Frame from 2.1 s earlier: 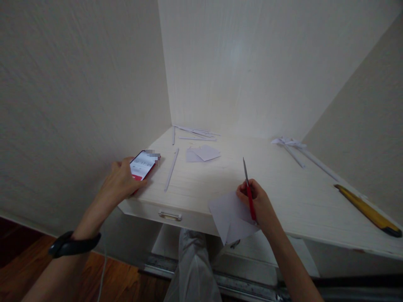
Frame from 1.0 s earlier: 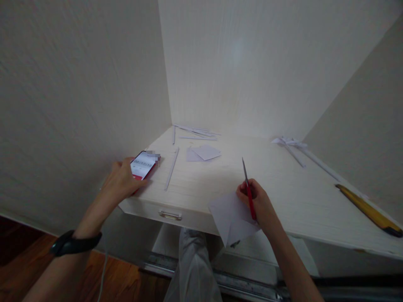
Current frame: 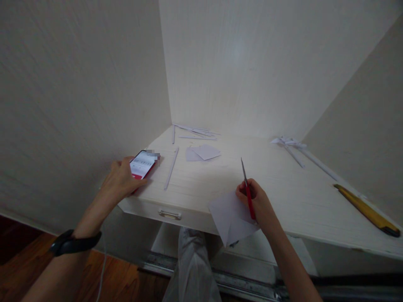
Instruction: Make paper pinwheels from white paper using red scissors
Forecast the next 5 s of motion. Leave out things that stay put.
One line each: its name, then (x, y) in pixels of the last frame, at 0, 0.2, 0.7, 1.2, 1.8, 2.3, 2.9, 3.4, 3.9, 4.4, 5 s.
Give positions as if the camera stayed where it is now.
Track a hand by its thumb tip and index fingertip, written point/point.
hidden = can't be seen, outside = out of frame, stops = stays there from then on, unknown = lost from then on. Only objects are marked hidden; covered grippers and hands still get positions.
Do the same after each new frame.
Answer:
red-handled scissors: (247, 190) (248, 190) (247, 188) (248, 188) (248, 189) (248, 189) (248, 189) (250, 189) (252, 206) (320, 291) hidden
white paper square with diagonal cuts: (230, 217) (231, 217) (230, 216) (231, 217) (231, 217) (231, 217) (231, 217) (230, 215) (220, 242) outside hidden
smartphone with a bright white screen: (137, 169) (136, 169) (137, 169) (137, 169) (137, 168) (136, 168) (134, 170) (134, 172) (130, 177) stops
left hand: (147, 178)/(133, 158) (148, 178)/(133, 158) (148, 178)/(133, 158) (148, 178)/(133, 158) (146, 177)/(132, 158) (147, 173)/(133, 157) (146, 175)/(132, 159) (146, 176)/(125, 154) (216, 214)/(219, 210) (232, 278)/(235, 294) unknown
right hand: (236, 190)/(242, 190) (235, 190)/(242, 190) (235, 189)/(241, 189) (235, 189)/(241, 189) (235, 190)/(241, 189) (235, 190)/(241, 189) (235, 190)/(242, 189) (235, 189)/(242, 189) (223, 214)/(237, 209) (245, 292)/(276, 296) unknown

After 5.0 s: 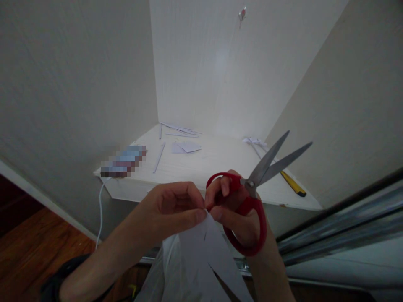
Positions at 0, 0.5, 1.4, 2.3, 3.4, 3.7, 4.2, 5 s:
red-handled scissors: (249, 187) (250, 193) (256, 194) (263, 196) (271, 209) (272, 210) (258, 202) (259, 208)
white paper square with diagonal cuts: (205, 259) (209, 259) (207, 253) (211, 250) (206, 259) (208, 256) (202, 226) (209, 223)
left hand: (214, 215)/(200, 216) (215, 212)/(201, 218) (203, 212)/(200, 222) (206, 211)/(201, 221) (212, 218)/(200, 227) (211, 216)/(202, 225) (202, 208)/(204, 211) (200, 206)/(207, 211)
right hand: (208, 212)/(225, 199) (203, 221)/(226, 201) (208, 212)/(228, 199) (208, 211)/(232, 199) (211, 216)/(237, 208) (212, 212)/(237, 207) (207, 210)/(231, 204) (209, 207)/(234, 204)

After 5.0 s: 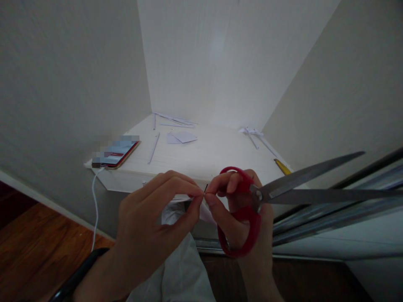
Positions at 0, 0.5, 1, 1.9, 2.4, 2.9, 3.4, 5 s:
red-handled scissors: (257, 197) (254, 194) (261, 182) (249, 174) (239, 175) (231, 182) (236, 185) (235, 200)
white paper square with diagonal cuts: (205, 213) (206, 215) (211, 194) (209, 194) (198, 195) (191, 199) (187, 199) (191, 243)
left hand: (197, 197)/(203, 202) (199, 197)/(206, 202) (153, 144)/(138, 136) (137, 153)/(105, 152) (149, 150)/(139, 147) (186, 186)/(191, 187) (186, 186)/(192, 189) (195, 227)/(191, 229)
right hand: (205, 197)/(231, 195) (204, 197)/(228, 195) (220, 182)/(238, 185) (212, 178)/(230, 180) (203, 183)/(221, 180) (193, 184)/(211, 181) (193, 186)/(212, 183) (192, 221)/(214, 205)

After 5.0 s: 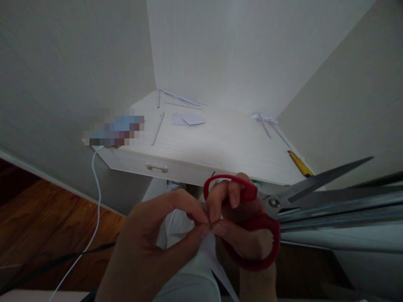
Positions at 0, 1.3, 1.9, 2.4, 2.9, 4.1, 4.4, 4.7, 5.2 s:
red-handled scissors: (273, 203) (290, 223) (280, 227) (238, 214) (222, 218) (247, 145) (243, 131) (235, 112) (215, 118)
white paper square with diagonal cuts: (208, 252) (216, 282) (221, 279) (218, 276) (205, 268) (255, 160) (244, 143) (220, 128) (208, 137)
left hand: (210, 228)/(206, 231) (214, 247)/(216, 247) (215, 219)/(216, 226) (210, 220)/(203, 221) (215, 225)/(204, 226) (249, 134)/(247, 132) (242, 119)/(238, 122) (221, 110)/(220, 112) (210, 121)/(208, 118)
right hand: (210, 225)/(238, 205) (218, 239)/(243, 220) (211, 215)/(244, 212) (223, 220)/(233, 213) (229, 224)/(233, 220) (248, 153)/(254, 150) (242, 140)/(249, 137) (227, 109)/(228, 121) (206, 121)/(210, 124)

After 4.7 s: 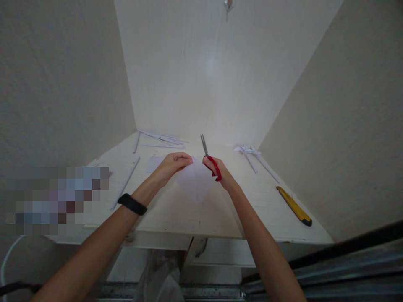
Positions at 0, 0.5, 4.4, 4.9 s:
red-handled scissors: (209, 159) (190, 166) stops
white paper square with diagonal cuts: (195, 179) (184, 187) stops
smartphone with a bright white screen: (65, 195) (65, 195) (72, 190) (73, 186)
left hand: (194, 159)/(194, 159) (185, 168)/(185, 164) (103, 181)/(83, 173) (102, 182)/(90, 169)
right hand: (200, 158)/(203, 169) (180, 171)/(186, 172) (183, 173)/(183, 170) (183, 173)/(183, 170)

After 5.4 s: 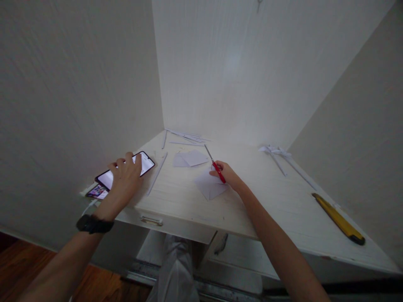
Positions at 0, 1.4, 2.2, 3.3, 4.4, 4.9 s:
smartphone with a bright white screen: (126, 171) (125, 181) (123, 179) (120, 179) (115, 177) (116, 176)
left hand: (139, 172)/(139, 156) (134, 177)/(139, 156) (132, 176)/(137, 156) (133, 175)/(132, 157) (132, 172)/(126, 161) (134, 172)/(128, 162)

